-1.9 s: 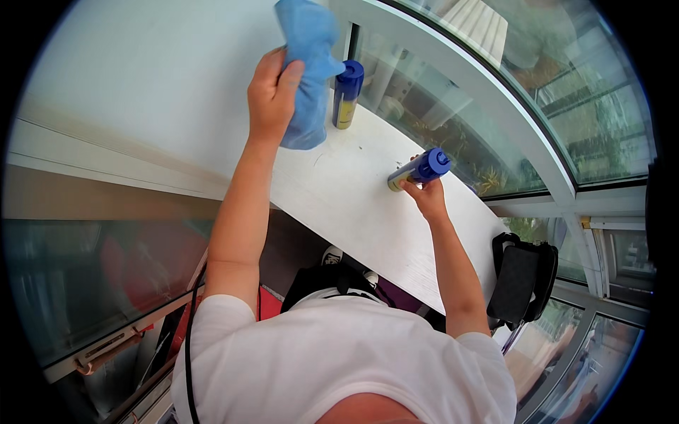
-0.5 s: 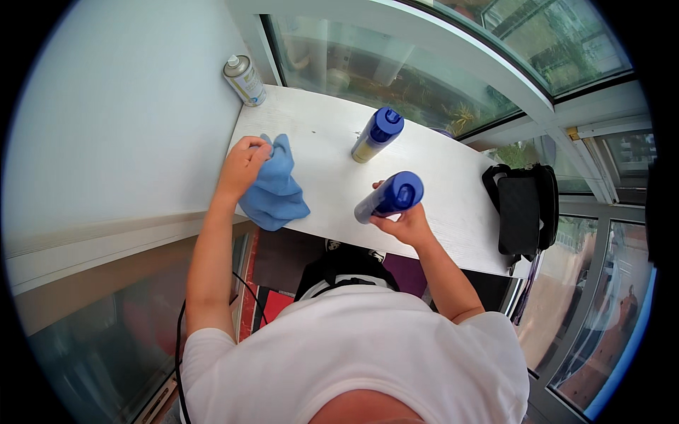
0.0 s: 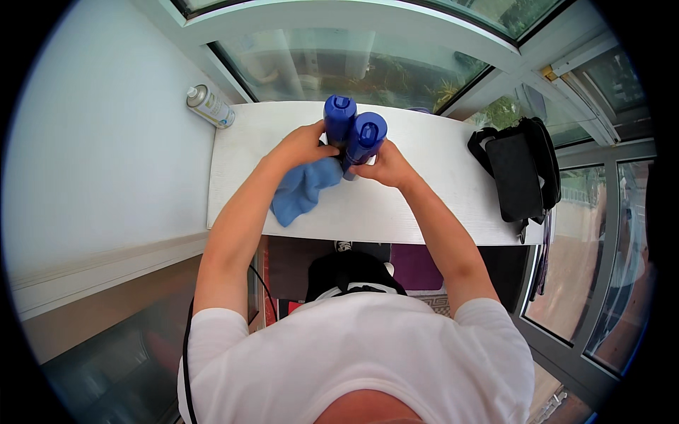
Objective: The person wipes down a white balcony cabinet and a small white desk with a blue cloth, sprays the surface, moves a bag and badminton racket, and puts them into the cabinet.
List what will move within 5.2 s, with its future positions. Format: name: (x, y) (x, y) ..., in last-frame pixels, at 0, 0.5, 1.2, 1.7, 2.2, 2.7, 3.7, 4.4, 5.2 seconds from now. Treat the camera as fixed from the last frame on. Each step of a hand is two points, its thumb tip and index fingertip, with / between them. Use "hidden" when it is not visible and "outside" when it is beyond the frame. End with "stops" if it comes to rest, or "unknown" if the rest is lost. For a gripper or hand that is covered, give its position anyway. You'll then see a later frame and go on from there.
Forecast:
blue cleaning cloth: (303, 188) (400, 241) (484, 313) (468, 302) (460, 275) (454, 264) (439, 285) (444, 272) (441, 267)
blue spray can: (363, 143) (456, 241) (500, 324) (486, 314) (476, 282) (468, 273) (476, 286) (476, 286) (461, 289)
blue spray can: (338, 120) (494, 220) (528, 316) (505, 307) (484, 275) (476, 264) (476, 277) (476, 271) (478, 279)
left hand: (335, 153)/(331, 130) (434, 234)/(438, 211) (493, 315)/(503, 301) (481, 301)/(492, 294) (470, 273)/(477, 264) (466, 263)/(472, 253) (448, 280)/(450, 269) (450, 267)/(452, 261) (447, 262)/(449, 257)
right hand: (355, 167)/(353, 142) (442, 272)/(469, 203) (492, 326)/(515, 305) (479, 315)/(501, 304) (471, 280)/(481, 280) (464, 272)/(474, 274) (462, 288)/(472, 292) (475, 273)/(480, 269) (446, 304)/(456, 300)

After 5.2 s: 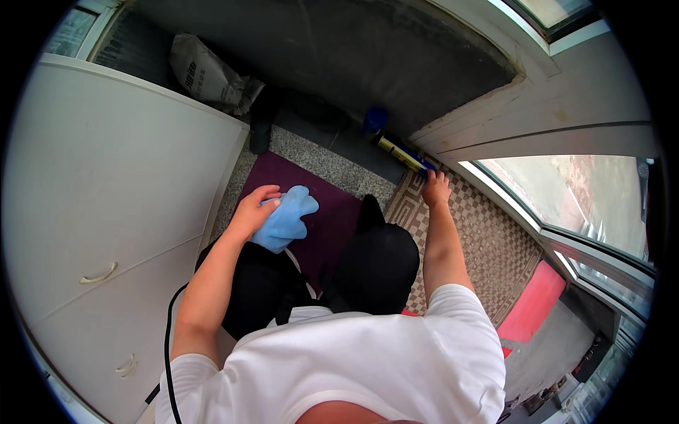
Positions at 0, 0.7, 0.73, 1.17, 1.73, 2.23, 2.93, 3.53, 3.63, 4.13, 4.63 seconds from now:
blue cleaning cloth: (284, 218) (287, 210) (288, 208) (277, 206) (241, 225) (148, 330) hidden (37, 308) (48, 326) (69, 362) (68, 361)
blue spray can: (404, 155) (415, 158) (414, 154) (395, 133) (395, 125) (395, 125) hidden hidden hidden hidden hidden
left hand: (276, 203)/(277, 187) (278, 192)/(280, 178) (279, 190)/(280, 176) (266, 182)/(268, 168) (193, 201)/(201, 188) (107, 313)/(112, 290) unknown
right hand: (423, 191)/(430, 166) (424, 170)/(435, 157) (422, 165)/(434, 150) (395, 139)/(406, 116) (497, 197)/(497, 179) (482, 300)/(480, 278) unknown

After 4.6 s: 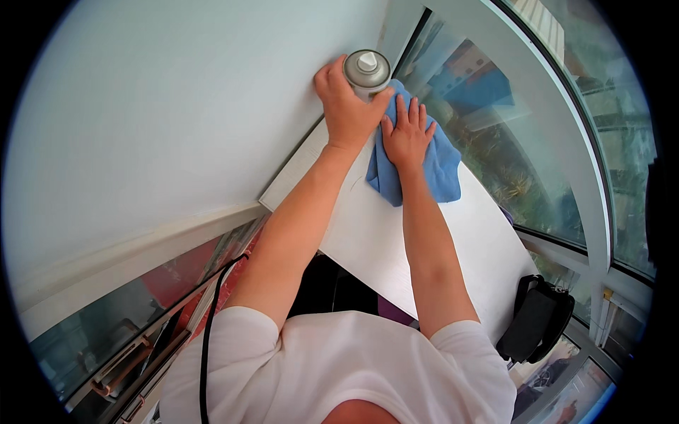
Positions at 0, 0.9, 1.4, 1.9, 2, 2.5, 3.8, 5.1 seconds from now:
blue cleaning cloth: (416, 154) (327, 198) (465, 225) (356, 215) (384, 230) (344, 168) (390, 193) (390, 284)
white aerosol spray paint can: (366, 76) (241, 282) (236, 278) (219, 271) (218, 269) (222, 265) (344, 214) (328, 296)
left hand: (379, 91)/(335, 56) (234, 310)/(172, 274) (229, 303)/(175, 270) (216, 298)/(163, 261) (217, 295)/(165, 255) (250, 282)/(189, 245) (347, 237)/(340, 190) (236, 243)/(330, 188)
right hand: (380, 116)/(398, 95) (289, 231)/(281, 209) (441, 209)/(466, 191) (333, 252)/(333, 222) (359, 249)/(367, 218) (313, 174)/(316, 145) (410, 166)/(405, 146) (367, 326)/(369, 215)

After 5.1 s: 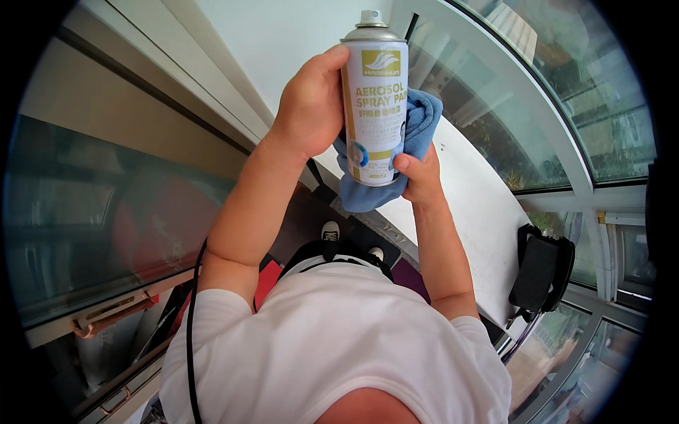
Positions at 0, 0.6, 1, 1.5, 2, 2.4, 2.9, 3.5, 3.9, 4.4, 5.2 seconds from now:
blue cleaning cloth: (408, 143) (378, 159) (392, 160) (416, 105) (454, 178) (470, 204) (426, 122) (401, 207) (461, 308) (396, 343) (404, 335)
white aerosol spray paint can: (375, 106) (366, 95) (368, 100) (366, 127) (373, 66) (374, 56) (271, 204) (295, 242) (359, 277) (408, 311) (415, 313)
white cabinet door: hidden hidden hidden hidden hidden hidden hidden (344, 212) (344, 212) (344, 212) (356, 198)
left hand: (342, 47)/(377, 46) (353, 60)/(370, 61) (367, 70)/(378, 70) (390, 134)/(368, 96) (389, 72)/(364, 47) (386, 68)/(364, 42) (289, 210)/(257, 190) (307, 254)/(278, 240) (364, 293)/(353, 263) (394, 317)/(415, 293) (382, 232)/(384, 227)
right hand: (398, 160)/(388, 109) (386, 136)/(379, 106) (399, 140)/(385, 112) (398, 128)/(414, 99) (460, 186)/(472, 173) (470, 203)/(486, 195) (394, 116)/(405, 100) (402, 243)/(391, 225) (453, 309)/(463, 303) (391, 326)/(411, 296) (409, 328)/(427, 309)

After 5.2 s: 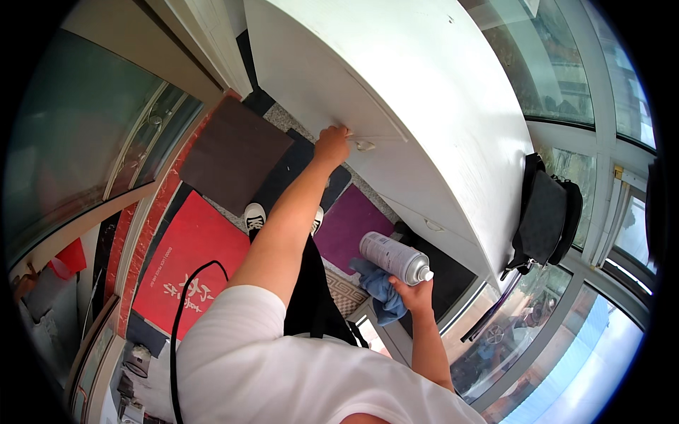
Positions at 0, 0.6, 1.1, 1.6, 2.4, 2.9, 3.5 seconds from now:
blue cleaning cloth: (380, 289) (327, 200) (306, 130) (296, 98) (285, 34) (241, 27) (117, 270)
white aerosol spray paint can: (395, 258) (334, 153) (312, 92) (304, 65) (287, 67) stops
white cabinet door: (313, 79) (221, 103) (202, 99) (203, 104) (210, 105) (219, 109) (214, 94)
left hand: (340, 142)/(343, 136) (193, 170)/(190, 157) (176, 156)/(172, 147) (180, 166)/(175, 157) (192, 169)/(189, 161) (207, 169)/(204, 160) (183, 164)/(174, 151)
right hand: (389, 280)/(409, 251) (333, 172)/(350, 149) (302, 103)/(328, 88) (293, 70)/(317, 58) (290, 52)/(300, 13) (247, 39)/(223, 14) (130, 242)/(98, 227)

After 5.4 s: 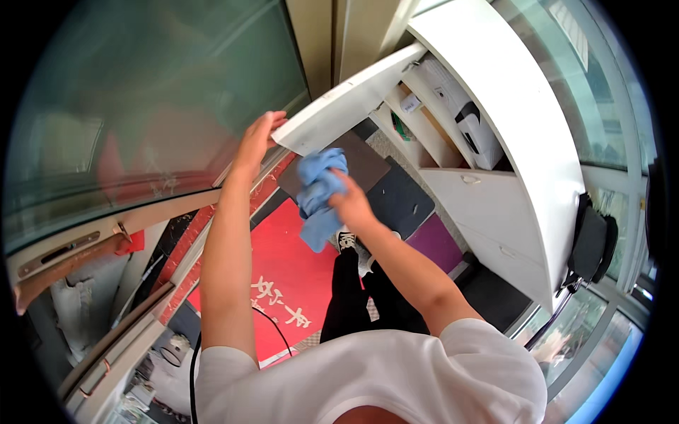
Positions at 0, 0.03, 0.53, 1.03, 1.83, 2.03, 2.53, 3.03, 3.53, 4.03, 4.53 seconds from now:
blue cleaning cloth: (319, 196) (331, 194) (337, 101) (346, 125) (341, 125) (301, 150) (344, 102) (331, 118) (315, 141) (339, 163) (410, 235)
white cabinet door: (345, 104) (346, 103) (353, 102) (337, 101) (315, 100) (312, 102) (314, 122) (316, 143) (315, 140) (339, 154) (407, 164)
left hand: (267, 114)/(283, 120) (277, 107)/(290, 117) (280, 112)/(268, 128) (276, 97)/(264, 120) (263, 70)/(252, 64) (273, 69)/(260, 62) (286, 72)/(282, 76) (332, 106)/(332, 114) (305, 104)/(307, 98) (329, 130)/(328, 122) (392, 230)/(410, 202)
right hand: (329, 194)/(319, 165) (342, 191)/(333, 166) (326, 97)/(353, 87) (338, 114)/(354, 115) (333, 107)/(358, 107) (306, 128)/(327, 124) (301, 99)/(329, 82) (295, 126)/(322, 110) (300, 145)/(308, 133) (351, 163)/(352, 153) (403, 222)/(424, 210)

